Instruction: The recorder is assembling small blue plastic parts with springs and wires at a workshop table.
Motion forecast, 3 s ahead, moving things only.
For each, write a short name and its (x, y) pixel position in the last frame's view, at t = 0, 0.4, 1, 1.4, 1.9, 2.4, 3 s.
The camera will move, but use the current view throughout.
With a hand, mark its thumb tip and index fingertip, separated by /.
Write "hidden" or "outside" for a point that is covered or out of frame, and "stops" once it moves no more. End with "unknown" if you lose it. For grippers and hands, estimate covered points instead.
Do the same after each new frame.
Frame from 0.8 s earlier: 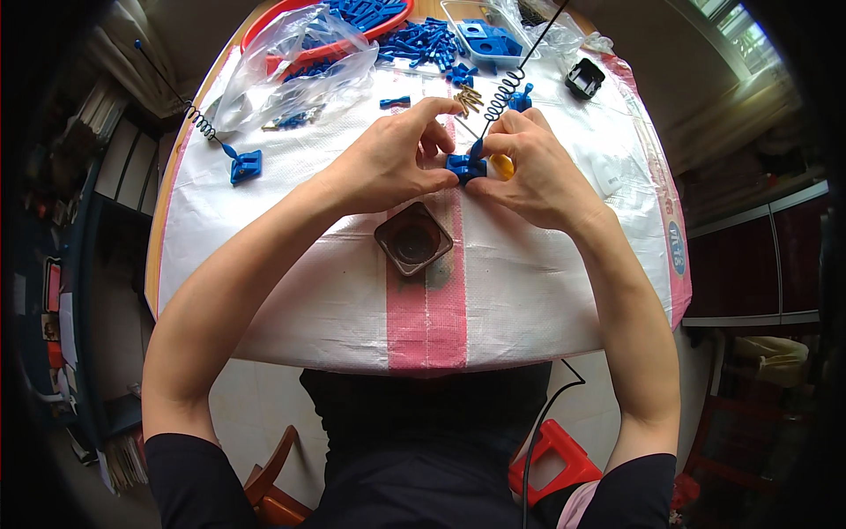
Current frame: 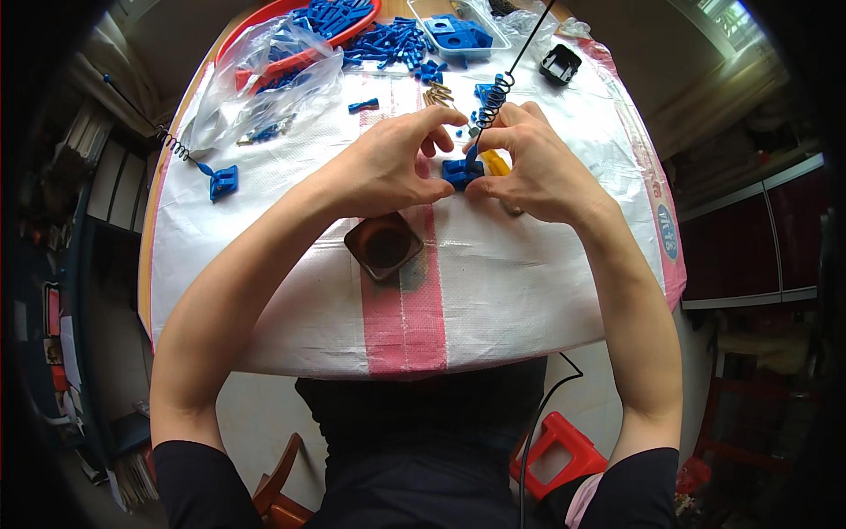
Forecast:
small translucent glue bottle: (586, 162) (586, 162) (586, 162) (586, 162) (586, 162) (581, 155) (604, 172)
left hand: (446, 185)/(461, 122) (442, 189)/(453, 139) (452, 193)/(444, 154) (449, 190)/(449, 155) (431, 142)/(459, 107) (454, 143)/(468, 101) (444, 149)/(453, 126)
right hand: (476, 191)/(478, 153) (514, 184)/(527, 162) (499, 181)/(522, 179) (525, 165)/(539, 169) (609, 141)/(620, 132) (569, 156)/(593, 148) (595, 178)/(607, 174)

